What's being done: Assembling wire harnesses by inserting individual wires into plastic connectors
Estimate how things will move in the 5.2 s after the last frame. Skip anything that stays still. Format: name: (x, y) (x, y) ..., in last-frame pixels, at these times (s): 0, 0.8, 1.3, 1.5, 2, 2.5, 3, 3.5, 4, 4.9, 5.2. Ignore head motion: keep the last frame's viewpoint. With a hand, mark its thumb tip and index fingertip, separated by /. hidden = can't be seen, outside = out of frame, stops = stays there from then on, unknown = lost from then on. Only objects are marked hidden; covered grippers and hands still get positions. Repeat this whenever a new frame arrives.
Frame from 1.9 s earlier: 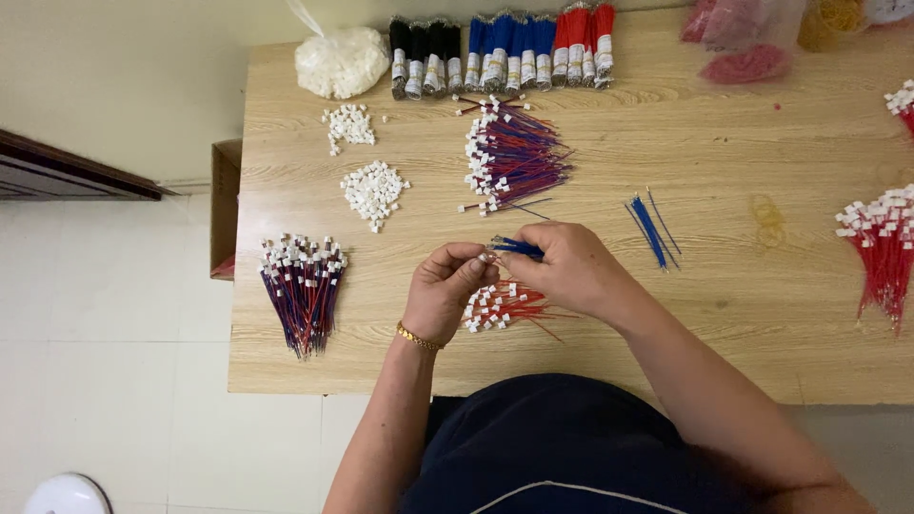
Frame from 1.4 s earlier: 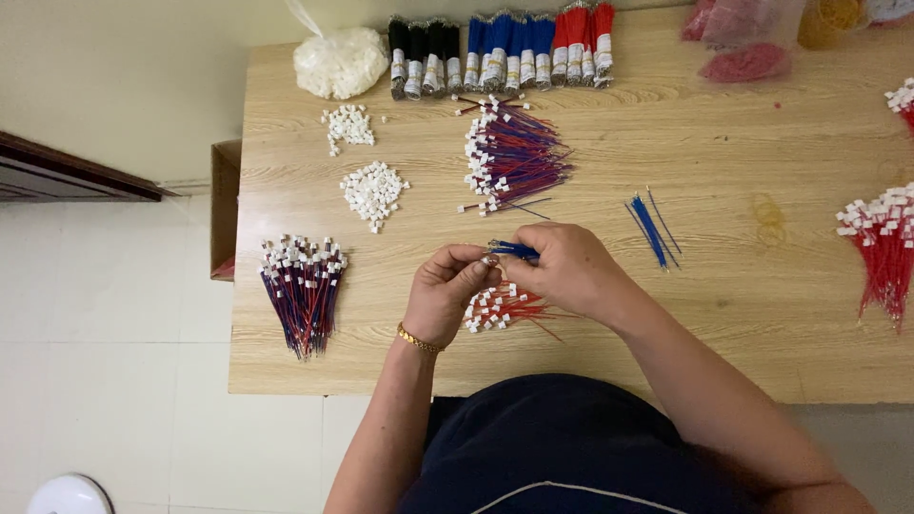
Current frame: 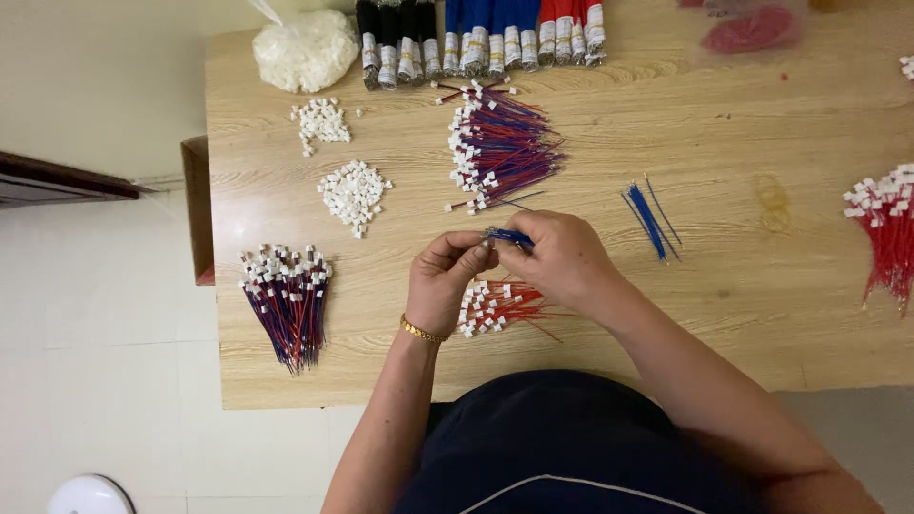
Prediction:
bunch of blue wires: (513, 237) (511, 225) (579, 199) (555, 236) (545, 243) (548, 248) (539, 259) (539, 254) (530, 250) (527, 256) (527, 233)
red wire with white connector: (494, 248) (496, 233) (500, 220) stops
red wire with white connector: hidden hidden hidden hidden hidden (501, 274) (505, 277) (511, 263) (507, 260) (508, 266) (508, 248)
left hand: (482, 250)/(481, 239) (489, 233)/(489, 227) (491, 260)/(487, 251) (495, 296)/(480, 284) (471, 282)/(475, 273) (474, 282)/(469, 274) (483, 266)/(490, 253) (499, 264)/(502, 251) (491, 257)/(493, 244) (494, 262)/(497, 253) (494, 244)/(498, 234)
right hand: (495, 247)/(506, 245) (502, 230)/(506, 231) (570, 209)/(571, 210) (545, 249)/(544, 251) (535, 249)/(533, 256) (538, 255)/(535, 260) (523, 267)/(520, 261) (519, 269)/(521, 256) (518, 258)/(522, 251) (510, 264)/(519, 258) (517, 245)/(524, 247)

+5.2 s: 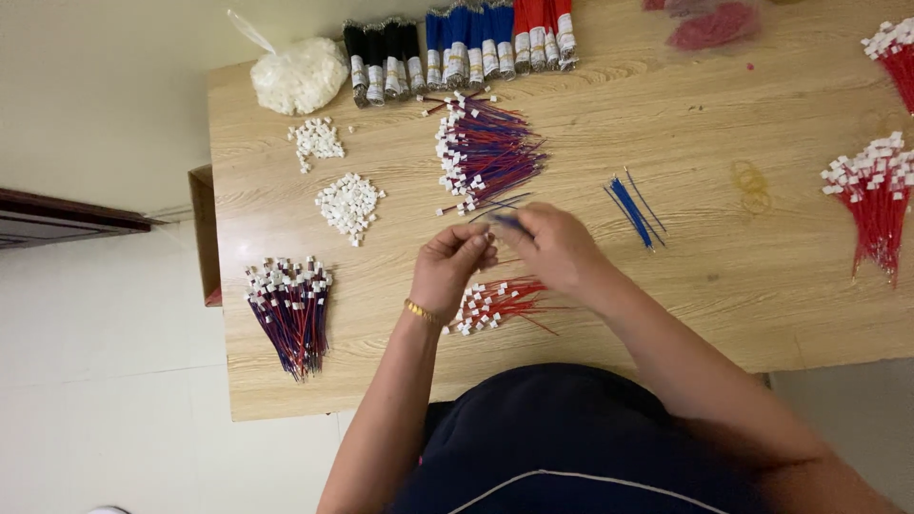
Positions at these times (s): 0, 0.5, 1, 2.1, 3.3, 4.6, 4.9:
bunch of blue wires: (510, 223) (549, 201) (524, 237) (526, 235) (516, 236) (552, 178) (577, 175)
red wire with white connector: (494, 240) (498, 219) (498, 219) (498, 219) (498, 219) hidden hidden
red wire with white connector: hidden (506, 258) (497, 246) (503, 252) (499, 249) (515, 230) (493, 239)
left hand: (482, 239)/(486, 229) (485, 274)/(480, 257) (485, 256)/(485, 245) (491, 249)/(491, 248) (479, 246)/(489, 238) (479, 230)/(484, 223) (495, 275)/(492, 257)
right hand: (501, 234)/(508, 237) (546, 207)/(543, 221) (509, 247)/(512, 249) (506, 250)/(510, 243) (502, 246)/(509, 236) (542, 177)/(538, 189) (570, 186)/(563, 193)

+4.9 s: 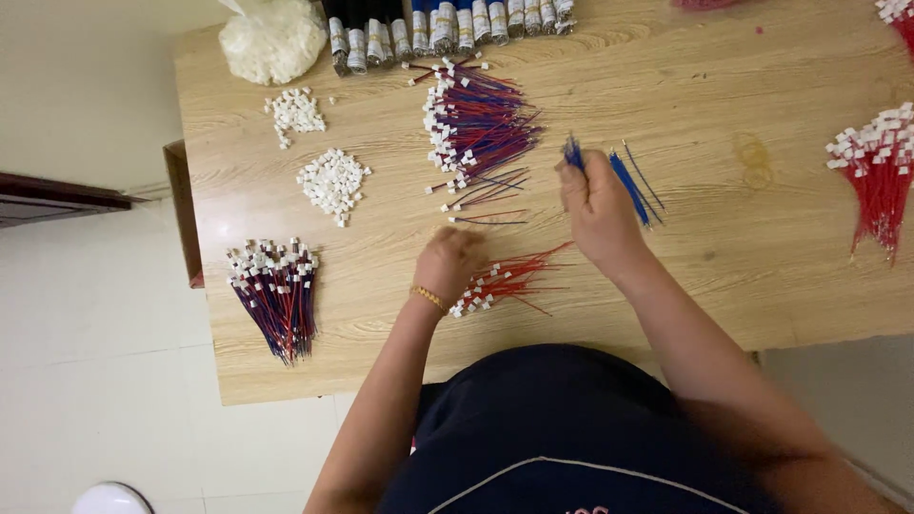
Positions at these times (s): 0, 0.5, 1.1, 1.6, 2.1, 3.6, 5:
bunch of blue wires: (574, 154) (521, 221) (518, 227) (512, 231) (516, 223) (517, 222) (531, 212)
red wire with white connector: hidden hidden (494, 268) (492, 239) (496, 231) (492, 232) (486, 223)
left hand: (487, 257)/(484, 238) (481, 275)/(473, 269) (469, 274)/(467, 266) (482, 244)/(481, 229) (484, 236)/(486, 227) (482, 240)/(476, 221) (498, 268)/(494, 262)
right hand: (567, 166)/(559, 173) (513, 230)/(509, 232) (510, 236)/(508, 242) (502, 240)/(505, 245) (502, 232)/(502, 233) (502, 236)/(510, 226) (527, 223)/(529, 230)

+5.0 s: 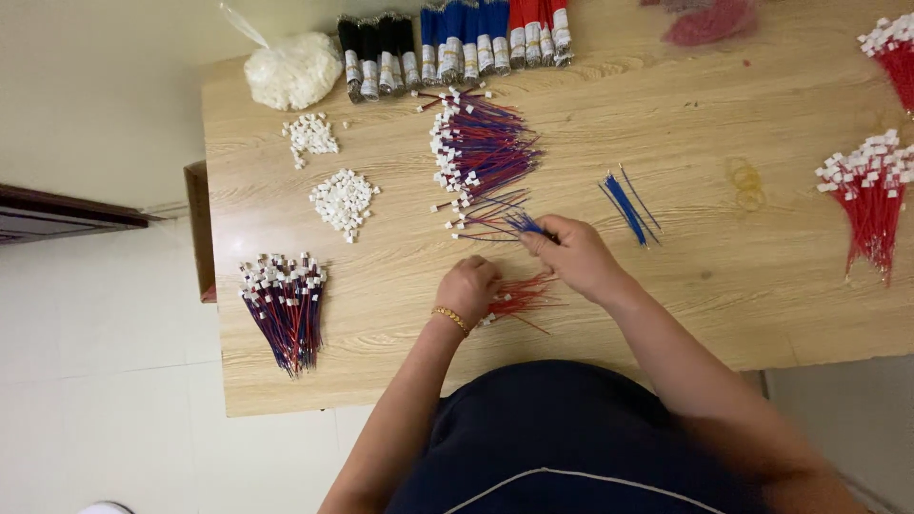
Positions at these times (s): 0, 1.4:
left hand: (500, 282)/(496, 276) (491, 241)/(490, 238)
right hand: (525, 236)/(528, 243) (503, 244)/(508, 231)

